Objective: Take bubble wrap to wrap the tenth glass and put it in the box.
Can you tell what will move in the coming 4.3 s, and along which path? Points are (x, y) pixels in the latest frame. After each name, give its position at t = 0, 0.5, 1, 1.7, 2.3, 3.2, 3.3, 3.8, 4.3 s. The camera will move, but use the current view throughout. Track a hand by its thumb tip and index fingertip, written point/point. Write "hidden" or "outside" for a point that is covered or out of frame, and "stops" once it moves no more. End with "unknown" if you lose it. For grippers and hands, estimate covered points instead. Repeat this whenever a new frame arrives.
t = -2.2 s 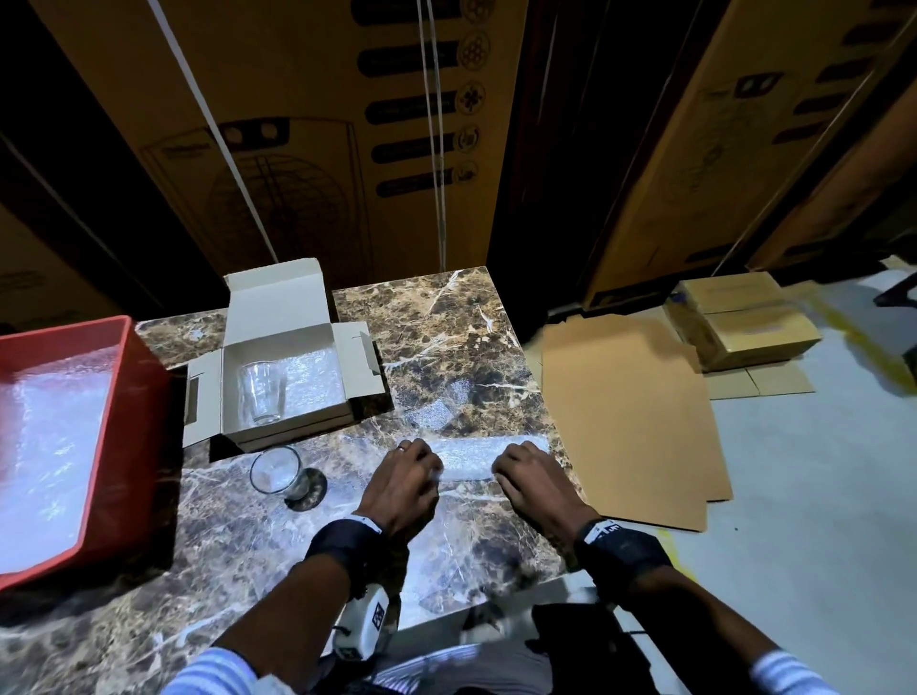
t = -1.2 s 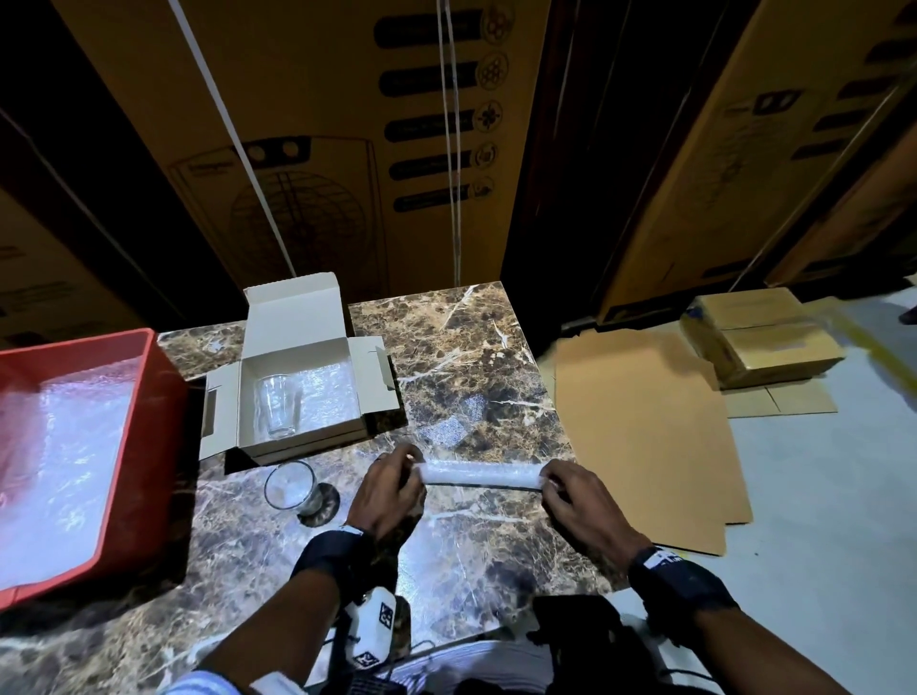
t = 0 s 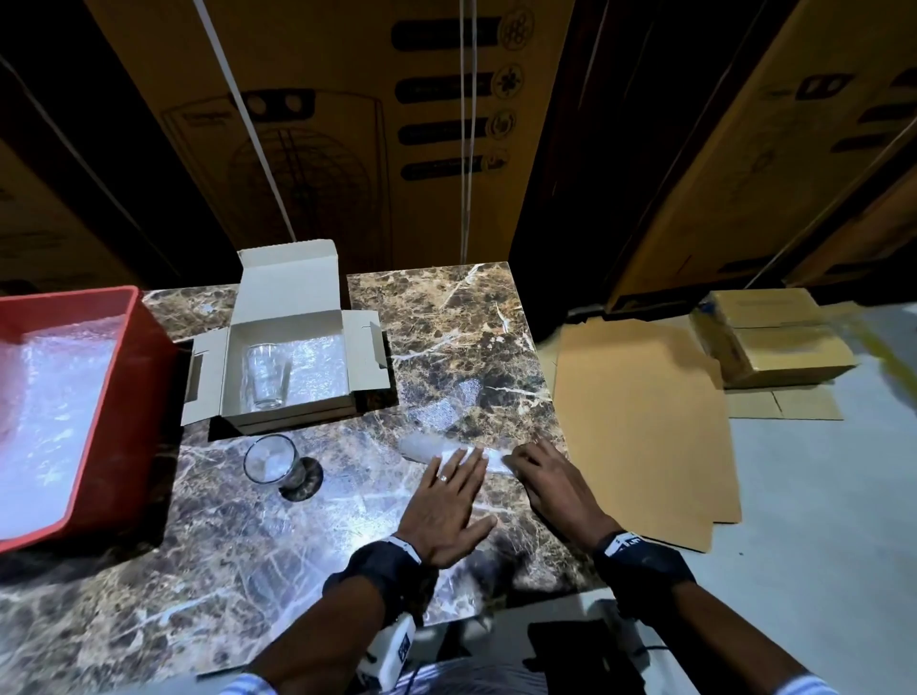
small bubble wrap sheet: (470, 456) (467, 457) (468, 453) (442, 465) (428, 458) (437, 460) (438, 460) (431, 460) (428, 467)
left hand: (495, 517)/(485, 456) (441, 496)/(431, 441) (448, 495)/(444, 442) (450, 485)/(460, 480) (444, 478)/(432, 448) (430, 467)/(438, 452) (423, 466)/(428, 444) (413, 479)/(413, 449) (430, 480)/(425, 465)
right hand: (524, 475)/(506, 460) (526, 480)/(520, 467) (527, 482)/(528, 480) (458, 522)/(454, 482) (446, 470)/(448, 484) (436, 462)/(454, 458) (437, 465)/(453, 450) (464, 486)/(448, 469) (443, 483)/(441, 482)

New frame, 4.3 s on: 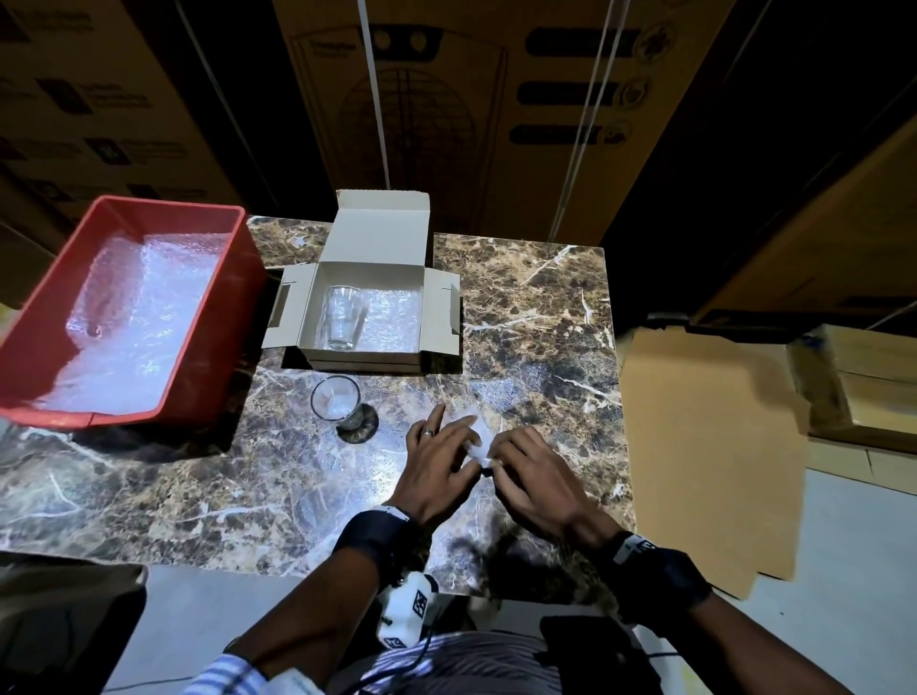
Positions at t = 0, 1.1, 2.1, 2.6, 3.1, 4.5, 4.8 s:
small bubble wrap sheet: (481, 443) (463, 434) (464, 425) (405, 381) (332, 356) (332, 386) (345, 396)
left hand: (480, 456)/(478, 440) (461, 436)/(460, 394) (462, 415)/(454, 382) (396, 391)/(397, 375) (323, 396)/(335, 342) (337, 407)/(345, 375) (336, 409)/(343, 381)
right hand: (494, 462)/(492, 461) (465, 428)/(480, 428) (470, 428)/(475, 424) (414, 391)/(413, 373) (346, 358)/(341, 344) (319, 439)/(336, 392) (325, 481)/(354, 440)

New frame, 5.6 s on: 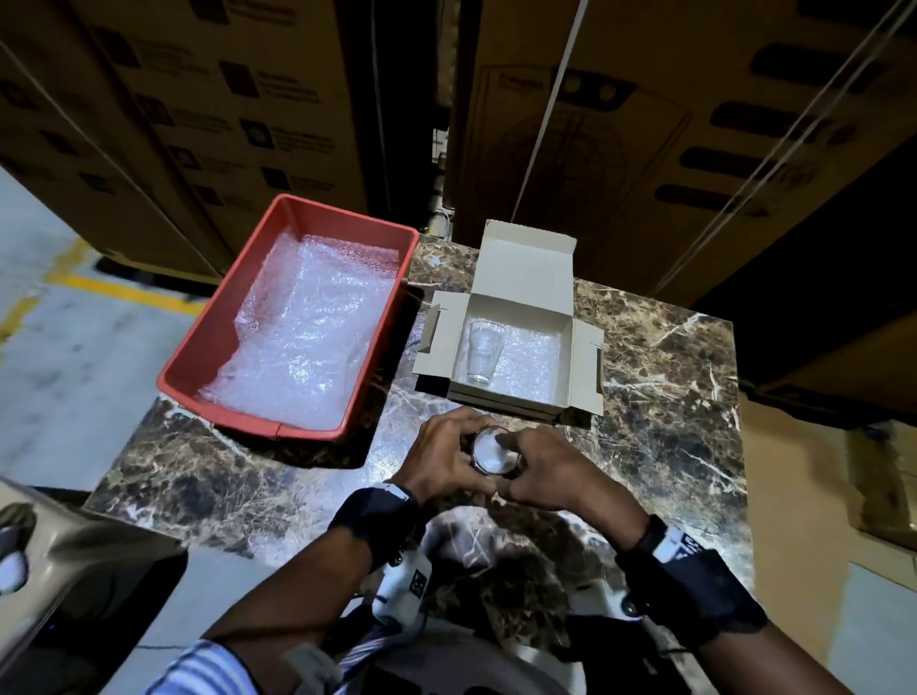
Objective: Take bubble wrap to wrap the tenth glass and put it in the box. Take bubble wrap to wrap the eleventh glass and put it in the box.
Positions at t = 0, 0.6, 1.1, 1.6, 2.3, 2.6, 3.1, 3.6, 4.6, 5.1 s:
large bubble wrap sheet: hidden hidden hidden hidden (323, 342) (323, 342) (311, 340) (321, 285) (611, 418) (631, 512)
left hand: (505, 487)/(501, 431) (491, 453)/(493, 431) (508, 485)/(498, 426) (458, 418)/(473, 363) (314, 346)/(319, 311) (308, 414)/(309, 377) (287, 318)/(279, 325) (293, 261)/(299, 267) (560, 380)/(549, 382) (611, 478)/(586, 426)
right hand: (488, 479)/(493, 448) (477, 531)/(497, 487) (511, 470)/(490, 432) (508, 390)/(484, 371) (334, 314)/(317, 314) (336, 340)/(322, 333) (341, 357)/(308, 327) (357, 235)/(356, 254) (695, 388)/(694, 397) (712, 523)/(733, 511)

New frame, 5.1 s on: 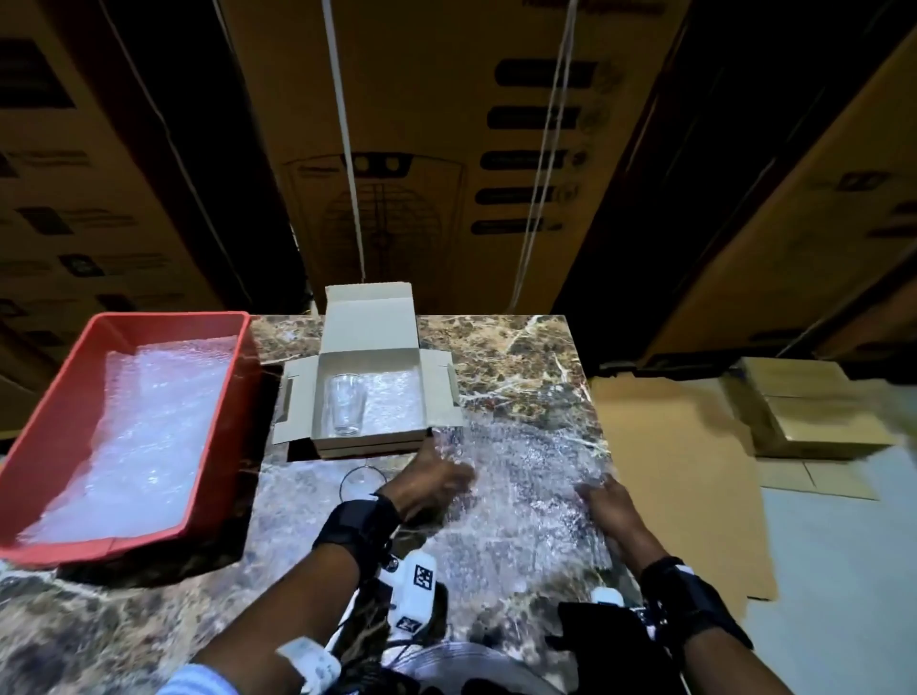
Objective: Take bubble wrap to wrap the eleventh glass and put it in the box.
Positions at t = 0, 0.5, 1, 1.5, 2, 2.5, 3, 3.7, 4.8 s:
large bubble wrap sheet: (519, 504) (520, 520) (520, 532) (524, 533) (531, 506) (527, 482) stops
left hand: (474, 477)/(450, 440) (443, 519)/(431, 448) (478, 604)/(464, 563) (478, 576)/(464, 562) (478, 493)/(473, 502) (467, 487)/(455, 456) (463, 502)/(449, 454) (515, 505)/(511, 463) (499, 527)/(480, 458)
right hand: (581, 487)/(600, 471) (588, 546)/(603, 537) (572, 557)/(584, 547) (555, 626)/(561, 579) (604, 558)/(600, 555) (605, 493)/(600, 497) (597, 486)/(604, 482) (522, 499)/(524, 467) (543, 540)/(545, 510)

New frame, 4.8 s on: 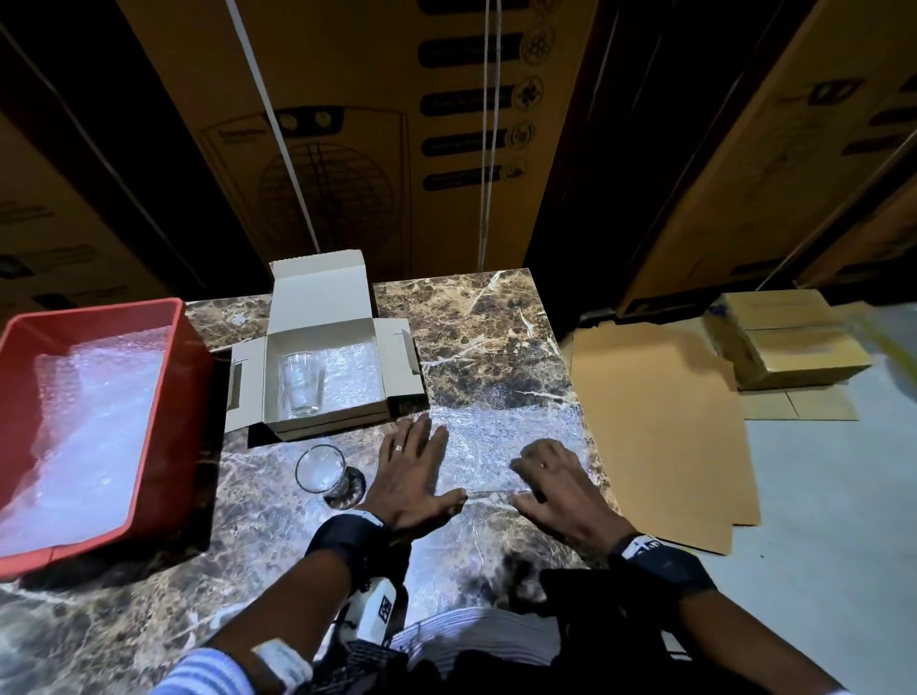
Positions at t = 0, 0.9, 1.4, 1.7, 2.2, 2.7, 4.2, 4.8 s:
large bubble wrap sheet: (494, 450) (496, 456) (502, 442) (502, 438) (500, 439) (502, 445) (504, 444) (506, 471)
left hand: (465, 490)/(444, 424) (418, 477)/(419, 480) (440, 450)/(423, 409) (433, 448)/(420, 411) (470, 452)/(465, 416) (498, 495)/(485, 435) (495, 507)/(498, 467) (506, 508)/(500, 517)
right hand: (511, 498)/(514, 468) (566, 496)/(560, 494) (578, 439)/(578, 420) (574, 431)/(576, 418) (549, 436)/(539, 414) (509, 471)/(495, 431) (541, 486)/(561, 482) (554, 509)/(543, 505)

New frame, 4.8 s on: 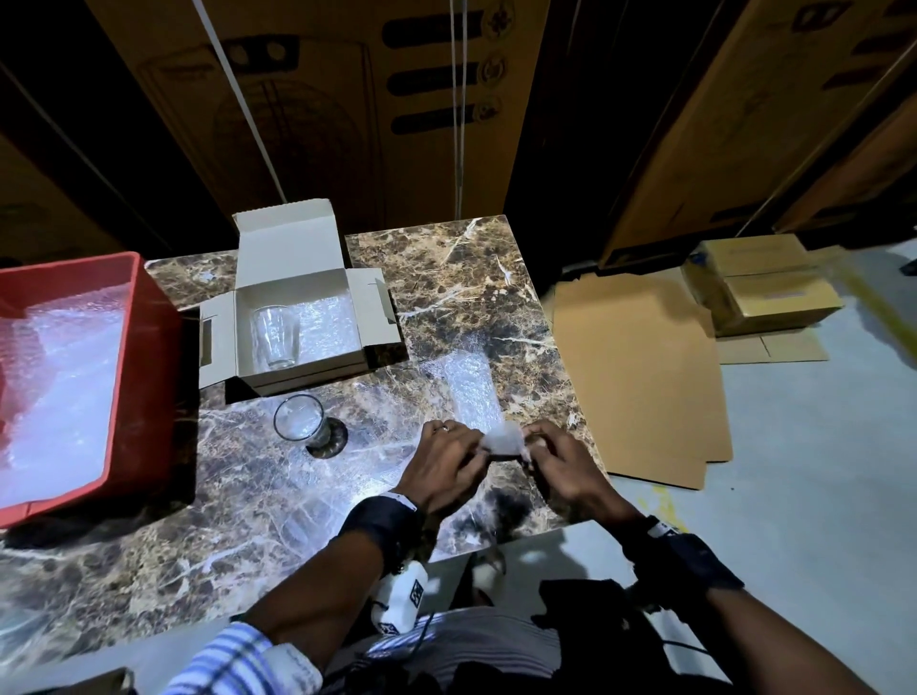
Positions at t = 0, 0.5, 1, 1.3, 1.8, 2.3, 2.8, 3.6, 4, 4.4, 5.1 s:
large bubble wrap sheet: (484, 413) (477, 402) (476, 400) (472, 400) (462, 399) (458, 397) (464, 403) (472, 403) (471, 400) stops
left hand: (486, 447)/(480, 456) (468, 413)/(468, 406) (467, 430)/(466, 399) (465, 430)/(473, 390) (476, 436)/(465, 380) (470, 441)/(460, 376) (469, 448)/(461, 375) (468, 448)/(472, 376) (469, 452)/(471, 412) (460, 413)/(457, 418) (465, 409)/(456, 362)
right hand: (532, 445)/(520, 442) (490, 427)/(488, 434) (486, 413)/(492, 423) (480, 414)/(494, 415) (468, 407)/(461, 382) (459, 405)/(465, 369) (475, 418)/(482, 381) (492, 470)/(488, 432) (480, 437)/(486, 438) (470, 438)/(478, 401) (485, 395)/(494, 403)

